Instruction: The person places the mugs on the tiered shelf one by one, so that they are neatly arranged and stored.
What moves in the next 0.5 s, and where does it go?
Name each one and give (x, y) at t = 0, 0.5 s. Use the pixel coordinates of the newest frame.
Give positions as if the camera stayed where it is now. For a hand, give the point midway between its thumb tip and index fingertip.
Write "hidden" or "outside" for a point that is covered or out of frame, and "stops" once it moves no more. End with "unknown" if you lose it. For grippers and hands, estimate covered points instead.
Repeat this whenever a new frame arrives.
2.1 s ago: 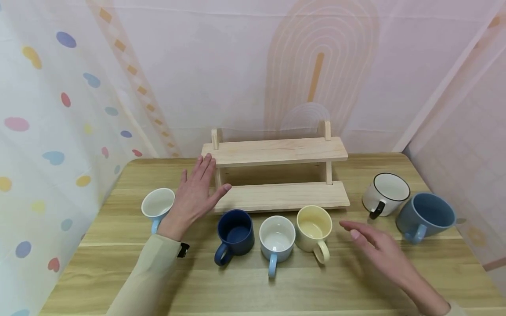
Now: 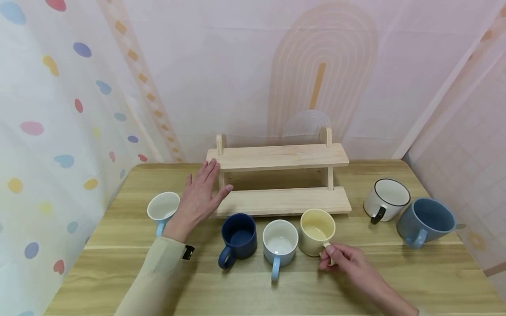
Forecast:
pale yellow mug: (317, 233) (323, 218)
right hand: (311, 252) (320, 240)

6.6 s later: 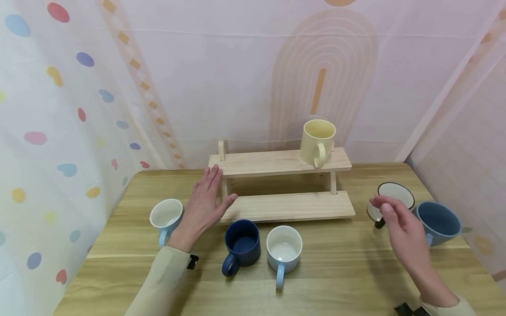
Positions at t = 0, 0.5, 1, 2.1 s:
right hand: (365, 201) (383, 218) (377, 224) (364, 211)

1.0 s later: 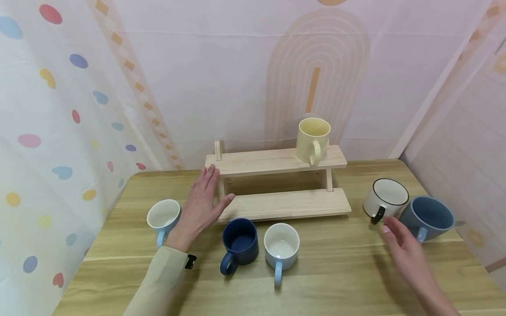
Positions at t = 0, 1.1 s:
right hand: (372, 220) (360, 207)

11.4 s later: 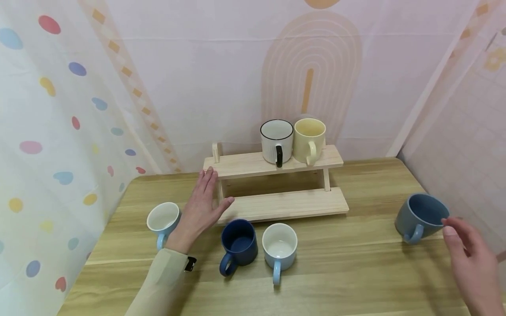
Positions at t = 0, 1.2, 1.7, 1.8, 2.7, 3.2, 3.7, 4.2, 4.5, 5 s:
large slate-blue mug: (421, 217) (421, 217) (422, 218) (422, 218) (426, 206) (424, 194) (409, 183) (389, 173) (375, 170) (349, 164)
right hand: (435, 220) (404, 230) (401, 229) (402, 228) (412, 220) (413, 214) (401, 207) (384, 201) (373, 200) (348, 194)

